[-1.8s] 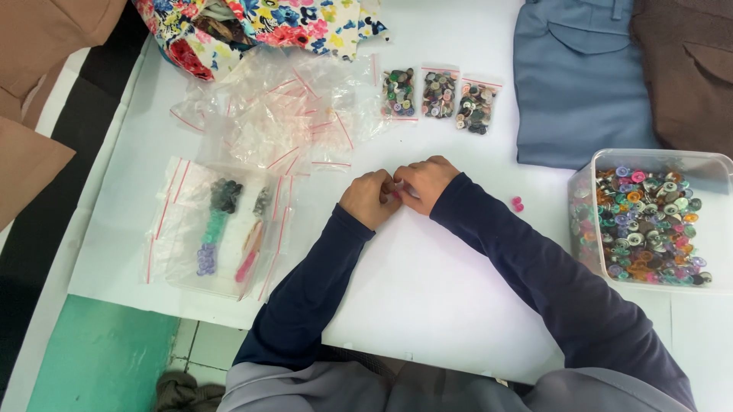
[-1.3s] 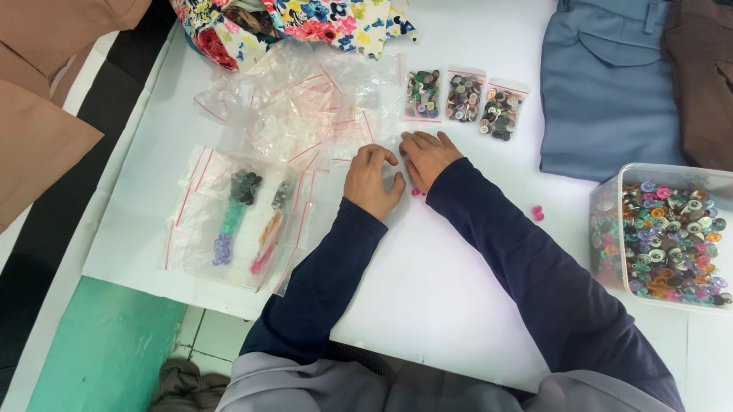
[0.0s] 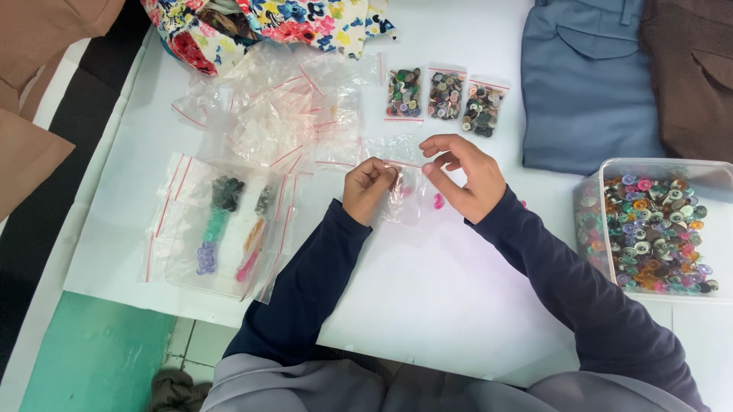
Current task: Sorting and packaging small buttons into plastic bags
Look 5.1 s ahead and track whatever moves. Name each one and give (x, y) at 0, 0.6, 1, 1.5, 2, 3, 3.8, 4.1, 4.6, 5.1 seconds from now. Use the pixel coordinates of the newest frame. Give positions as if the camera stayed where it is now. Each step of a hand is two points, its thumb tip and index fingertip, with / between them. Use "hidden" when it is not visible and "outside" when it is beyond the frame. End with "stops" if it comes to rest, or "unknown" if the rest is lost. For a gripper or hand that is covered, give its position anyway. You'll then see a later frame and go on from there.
small clear zip bag: (403, 195) (411, 201) (403, 208) (402, 207) (404, 209) (389, 199) (405, 207) (359, 180) (382, 193) (405, 206)
clear plastic tub of mixed buttons: (657, 228) (657, 228) (657, 228) (674, 227) (663, 221) stops
small bunch of pink buttons: (439, 201) (439, 201) (439, 201) (439, 201) (439, 201) (445, 178) (411, 223) (373, 196) (389, 211) hidden
small bunch of pink buttons: (407, 191) (407, 191) (407, 191) (407, 191) (407, 191) (407, 191) (407, 191) (407, 191) (438, 171) hidden
left hand: (394, 170)/(393, 174) (394, 174)/(413, 179) (393, 175)/(409, 178) (395, 175)/(422, 184) (396, 177)/(422, 183) (373, 162)/(408, 168) (400, 183)/(420, 181) (333, 143)/(364, 143) (366, 160)/(395, 157) (391, 181)/(419, 179)
right hand: (426, 168)/(423, 148) (420, 175)/(421, 172) (418, 182)/(419, 175) (584, 204)/(584, 199) (590, 183)/(583, 183) (438, 180)/(436, 175) (425, 192)/(428, 200) (414, 194)/(404, 176) (431, 174)/(426, 161) (433, 180)/(428, 178)

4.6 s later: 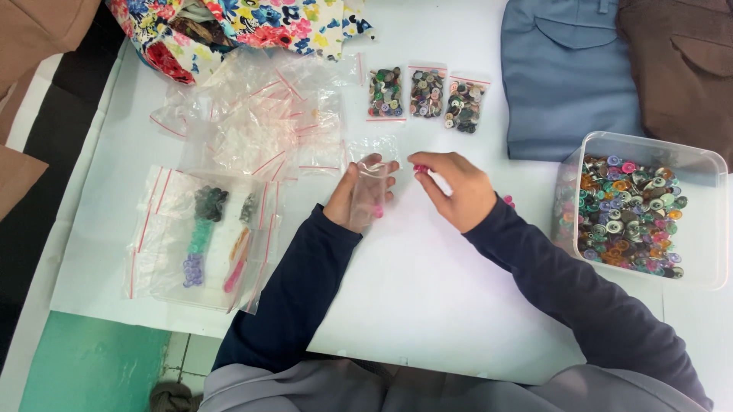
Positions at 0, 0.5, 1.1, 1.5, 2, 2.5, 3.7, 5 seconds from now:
small clear zip bag: (369, 195) (391, 207) (392, 204) (411, 229) (402, 216) (413, 229) (411, 229) (431, 188)
left hand: (350, 162)/(380, 157) (376, 182)/(405, 178) (375, 170)/(407, 168) (408, 202)/(432, 198) (392, 183)/(420, 184) (409, 207)/(430, 202) (409, 202)/(432, 202) (418, 212)/(418, 202)
right hand: (414, 173)/(408, 161) (415, 180)/(410, 178) (444, 200)/(441, 193) (423, 206)/(421, 205) (478, 210)/(478, 202) (430, 212)/(429, 198) (431, 208)/(420, 207) (434, 204)/(433, 198)

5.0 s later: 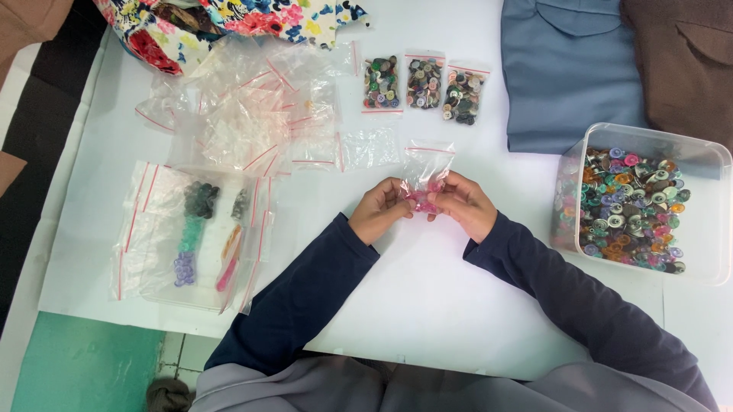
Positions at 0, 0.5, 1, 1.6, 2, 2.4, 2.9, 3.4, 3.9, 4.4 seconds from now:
small clear zip bag: (426, 180) (427, 180) (422, 187) (429, 188) (437, 191) (433, 187) (442, 190) stops
left hand: (413, 204)/(413, 194) (429, 213)/(424, 197) (433, 219)/(423, 206) (427, 217)/(422, 209) (427, 220)/(424, 211) (427, 220)/(420, 205) (427, 219)/(417, 198) (427, 216)/(420, 205) (427, 212)/(421, 200) (427, 218)/(420, 209)
right hand: (429, 196)/(427, 190) (430, 196)/(428, 192) (431, 205)/(431, 202) (431, 211)/(429, 201) (427, 210)/(428, 205) (432, 208)/(433, 202) (432, 206)/(429, 198) stops

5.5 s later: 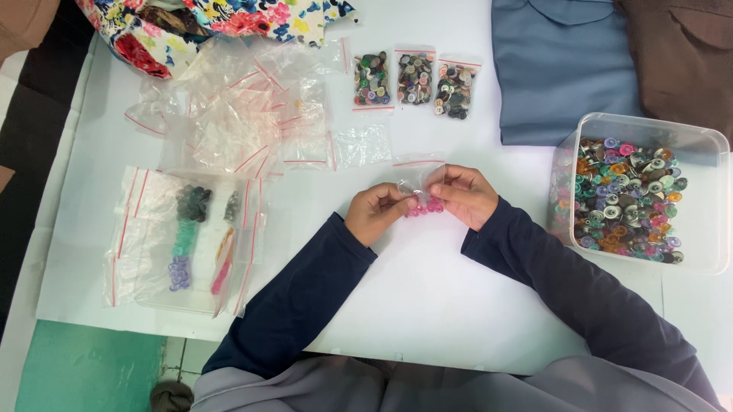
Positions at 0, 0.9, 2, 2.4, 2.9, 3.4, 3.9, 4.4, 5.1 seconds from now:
left hand: (416, 202)/(406, 202) (422, 210)/(411, 204) (423, 216)/(417, 207) (422, 216)/(416, 205) (425, 215)/(418, 210) (426, 217)/(420, 206) (428, 221)/(422, 208) (411, 197)/(414, 197) (410, 199)/(417, 199)

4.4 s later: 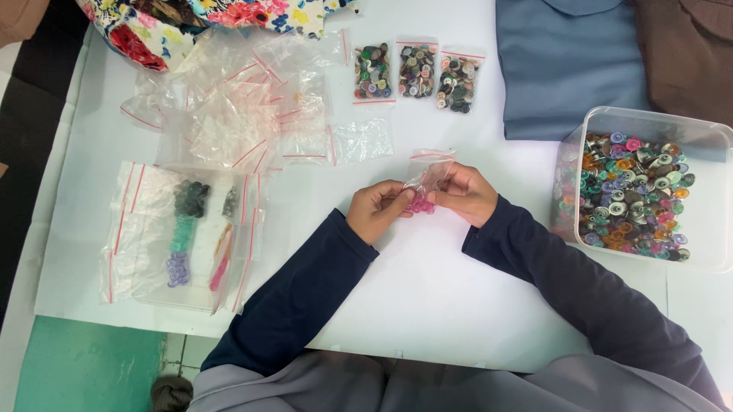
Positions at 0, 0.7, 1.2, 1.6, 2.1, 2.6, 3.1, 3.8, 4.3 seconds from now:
small clear zip bag: (426, 182) (429, 185) (431, 184) (427, 188) (398, 203) (317, 237) (170, 288) (166, 267) (176, 264)
left hand: (412, 193)/(415, 192) (411, 195)/(418, 194) (415, 193)/(418, 184) (406, 195)/(407, 173) (387, 195)/(384, 197) (285, 240)/(292, 238) (108, 305)/(121, 303) (125, 293)/(117, 293) (127, 297)/(104, 286)
right hand: (427, 196)/(427, 183) (430, 196)/(431, 182) (429, 195)/(432, 184) (424, 200)/(421, 189) (409, 188)/(401, 190) (315, 209)/(326, 227) (127, 265)/(139, 274) (161, 251)/(162, 247) (200, 241)/(203, 245)

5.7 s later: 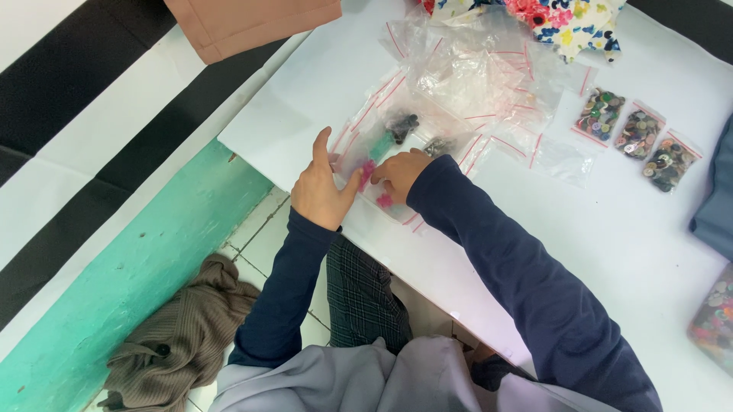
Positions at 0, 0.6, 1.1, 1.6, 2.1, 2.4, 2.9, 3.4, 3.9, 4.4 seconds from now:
left hand: (360, 175)/(326, 130) (489, 188)/(494, 153) (615, 265)/(635, 227) outside outside outside outside outside outside outside
right hand: (386, 183)/(377, 184) (508, 192)/(512, 177) (632, 258)/(645, 233) outside outside (728, 343)/outside outside outside outside outside

